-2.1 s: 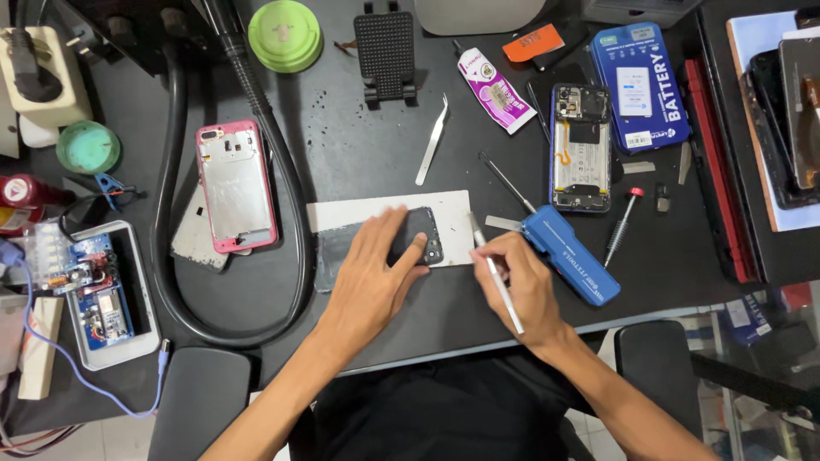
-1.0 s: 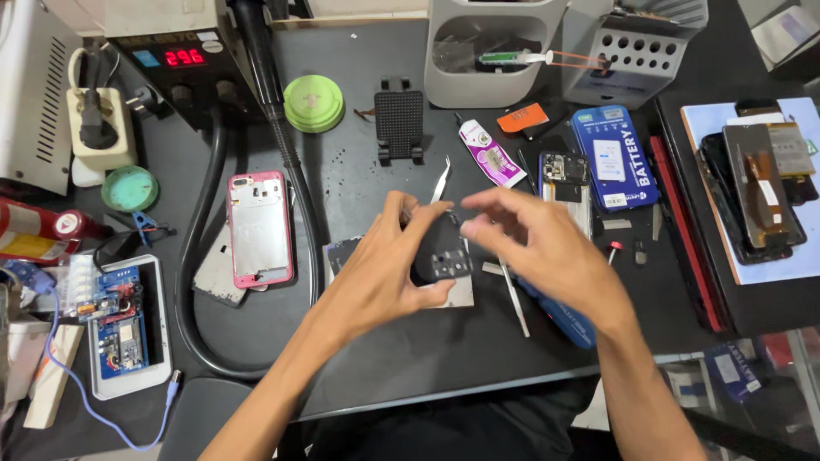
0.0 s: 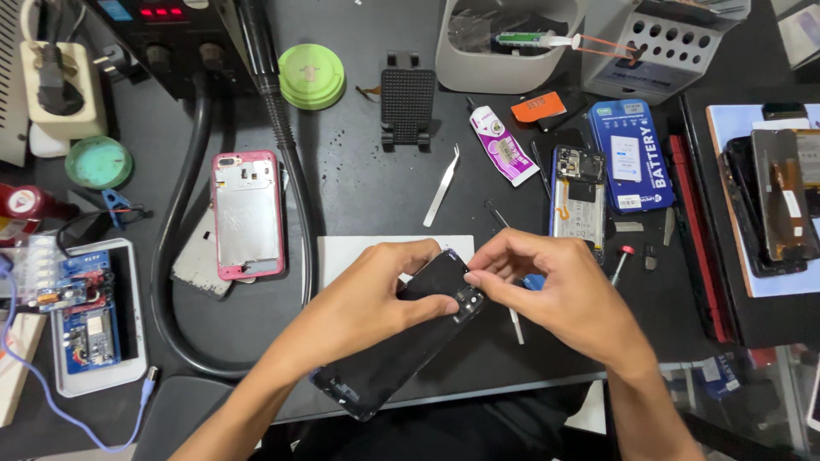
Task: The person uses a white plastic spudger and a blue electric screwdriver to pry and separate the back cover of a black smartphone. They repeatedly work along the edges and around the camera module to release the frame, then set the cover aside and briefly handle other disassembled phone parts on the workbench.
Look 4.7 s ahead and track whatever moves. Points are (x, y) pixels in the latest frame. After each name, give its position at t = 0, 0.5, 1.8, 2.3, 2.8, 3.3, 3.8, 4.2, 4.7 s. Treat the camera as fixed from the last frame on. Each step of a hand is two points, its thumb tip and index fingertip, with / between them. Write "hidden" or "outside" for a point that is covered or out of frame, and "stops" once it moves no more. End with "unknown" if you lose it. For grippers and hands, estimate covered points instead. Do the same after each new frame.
black phone back cover: (400, 339) (397, 324) (399, 301) (398, 299) (394, 301) (383, 302) (395, 297) stops
left hand: (454, 309)/(433, 277) (438, 275)/(436, 265) (442, 268)/(428, 265) (441, 267)/(434, 262) (439, 270)/(444, 257) (430, 272)/(423, 266) (433, 265)/(413, 252) (434, 263)/(417, 245) (435, 264)/(421, 243)
right hand: (474, 282)/(473, 272) (457, 268)/(469, 259) (471, 256)/(462, 263) (465, 269)/(454, 258) (482, 271)/(462, 257) (461, 274)/(457, 277) (456, 280)/(462, 265) (451, 274)/(467, 269) (446, 278)/(466, 264)

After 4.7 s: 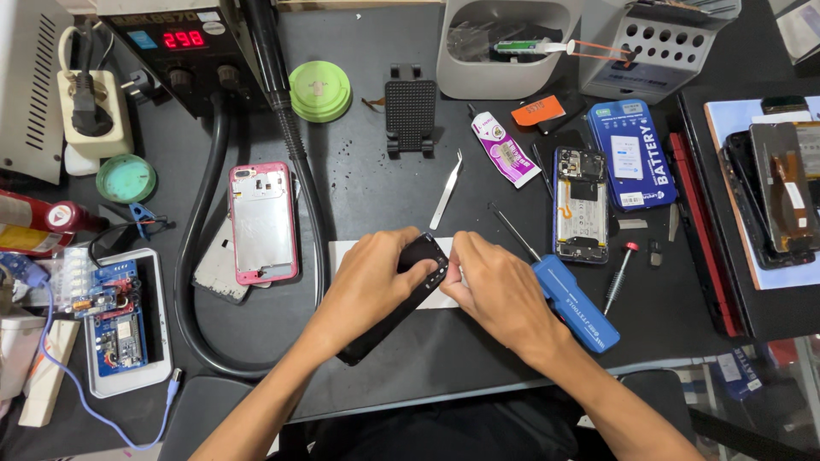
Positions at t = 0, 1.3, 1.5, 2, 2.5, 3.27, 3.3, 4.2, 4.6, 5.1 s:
black phone back cover: (397, 300) (399, 302) (402, 296) (418, 270) (404, 302) (386, 289) (386, 291) stops
white spudger: (493, 311) (493, 311) (493, 303) (490, 326) (515, 325) (490, 324) stops
left hand: (434, 263)/(421, 244) (435, 268)/(421, 251) (430, 263)/(411, 231) (457, 274)/(453, 244) (460, 261)/(465, 270) (416, 317)/(435, 275) (417, 319)/(435, 276) stops
right hand: (445, 278)/(465, 263) (491, 235)/(494, 220) (488, 295)/(497, 263) (488, 341)/(480, 300) (510, 341)/(495, 319) (464, 312)/(475, 302) stops

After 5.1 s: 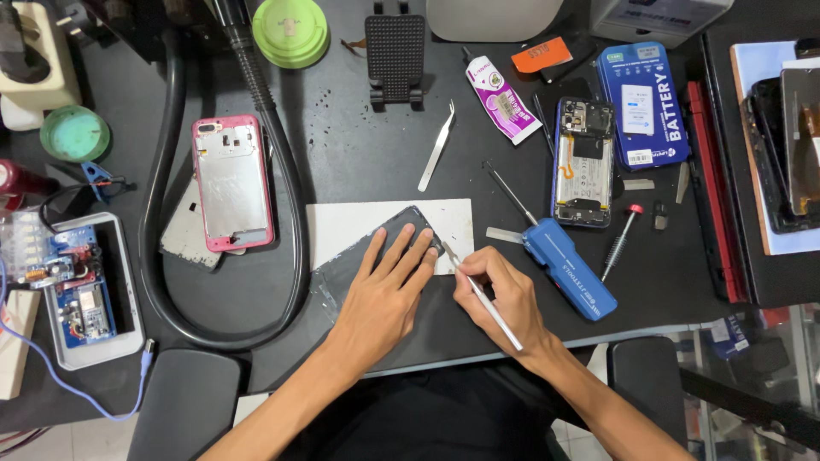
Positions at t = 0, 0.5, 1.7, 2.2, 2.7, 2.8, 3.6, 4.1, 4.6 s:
black phone back cover: (375, 265) (376, 258) (373, 247) (374, 247) (376, 247) (376, 248) (372, 245) (375, 247) (385, 258)
white spudger: (483, 297) (494, 274) (493, 296) (482, 298) (481, 294) (484, 293) (476, 290) (483, 288) (496, 255)
left hand: (414, 289)/(431, 251) (416, 293)/(430, 258) (416, 274)/(425, 249) (416, 274)/(429, 250) (413, 275)/(430, 248) (411, 277)/(428, 248) (405, 279)/(428, 250) (408, 281)/(429, 256) (427, 299)/(441, 274)
right hand: (457, 278)/(467, 270) (470, 260)/(478, 252) (467, 277)/(479, 271) (457, 285)/(470, 274) (456, 279)/(466, 271) (459, 276)/(470, 269) (453, 273)/(463, 266) (460, 270)/(469, 263) (510, 269)/(495, 242)

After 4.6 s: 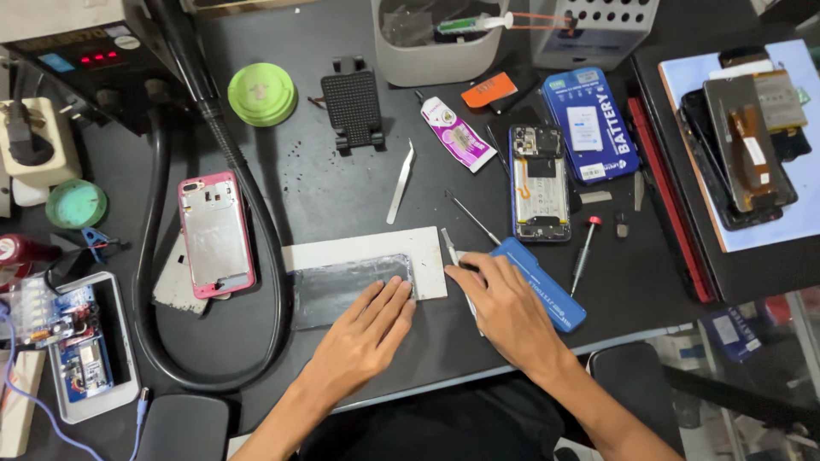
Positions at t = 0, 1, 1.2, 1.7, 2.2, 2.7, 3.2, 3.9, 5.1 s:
black phone back cover: (352, 291) (392, 250) (377, 247) (377, 230) (385, 233) (383, 238) (387, 239) (387, 240) (381, 234)
white spudger: (461, 279) (458, 297) stops
blue electric screwdriver: (543, 284) (525, 275) (530, 278) (509, 288) (510, 282) (514, 279) (518, 279) (510, 286) (501, 301)
left hand: (396, 327)/(406, 301) (395, 267)/(407, 243) (387, 268)/(398, 247) (381, 254)/(389, 236) (387, 259)/(394, 246) (385, 262)/(393, 252) (387, 263)/(394, 248) (389, 263)/(396, 255) (383, 257)/(391, 244)
right hand: (472, 291)/(454, 266) (492, 282)/(520, 239) (495, 286)/(527, 241) (473, 301)/(488, 256) (479, 295)/(487, 251) (482, 291)/(492, 249) (484, 289)/(496, 247) (479, 300)/(486, 259) (478, 320)/(476, 273)

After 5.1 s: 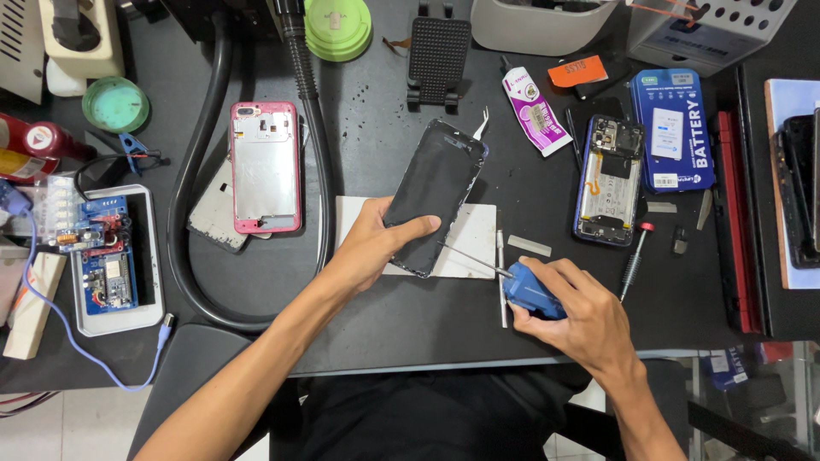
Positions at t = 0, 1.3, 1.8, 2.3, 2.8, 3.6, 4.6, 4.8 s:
black phone back cover: (434, 199) (426, 192) (423, 191) (420, 190) (416, 187) (405, 182) (393, 173) (391, 171)
left hand: (434, 224)/(441, 211) (432, 217)/(435, 210) (431, 212)/(435, 203) (427, 212)/(432, 202) (425, 209)/(430, 198) (418, 200)/(420, 193) (426, 212)/(429, 193) (426, 212)/(427, 192)

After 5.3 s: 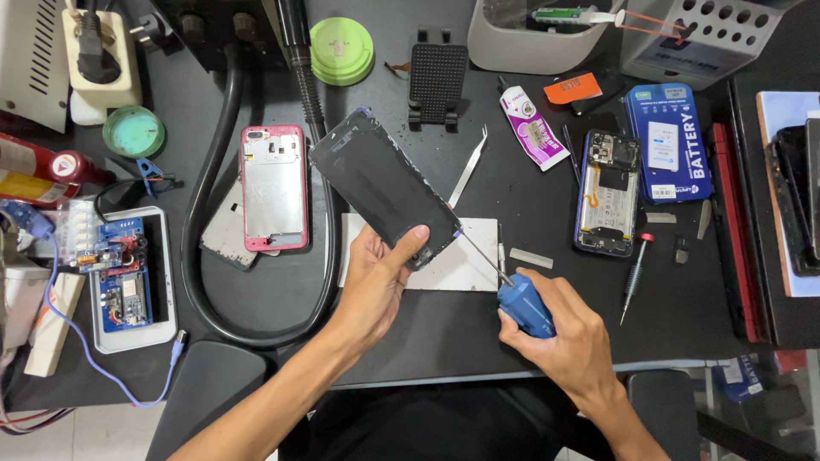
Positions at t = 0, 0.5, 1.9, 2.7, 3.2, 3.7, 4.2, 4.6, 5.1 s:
blue electric screwdriver: (527, 307) (521, 309) (508, 317) (508, 318) (499, 322) (509, 326) (538, 306) (525, 312) (515, 319)
left hand: (423, 230)/(422, 212) (420, 228)/(420, 208) (414, 221)/(418, 200) (415, 221)/(415, 199) (420, 224)/(418, 205) (388, 207)/(423, 193) (398, 209)/(431, 196) (411, 211)/(435, 199) (407, 210)/(430, 198)
right hand: (501, 313)/(523, 269) (498, 317)/(517, 272) (490, 327)/(502, 284) (490, 330)/(500, 285) (485, 336)/(493, 291) (488, 335)/(501, 292) (513, 312)/(539, 266) (503, 321)/(521, 277) (495, 328)/(511, 283)

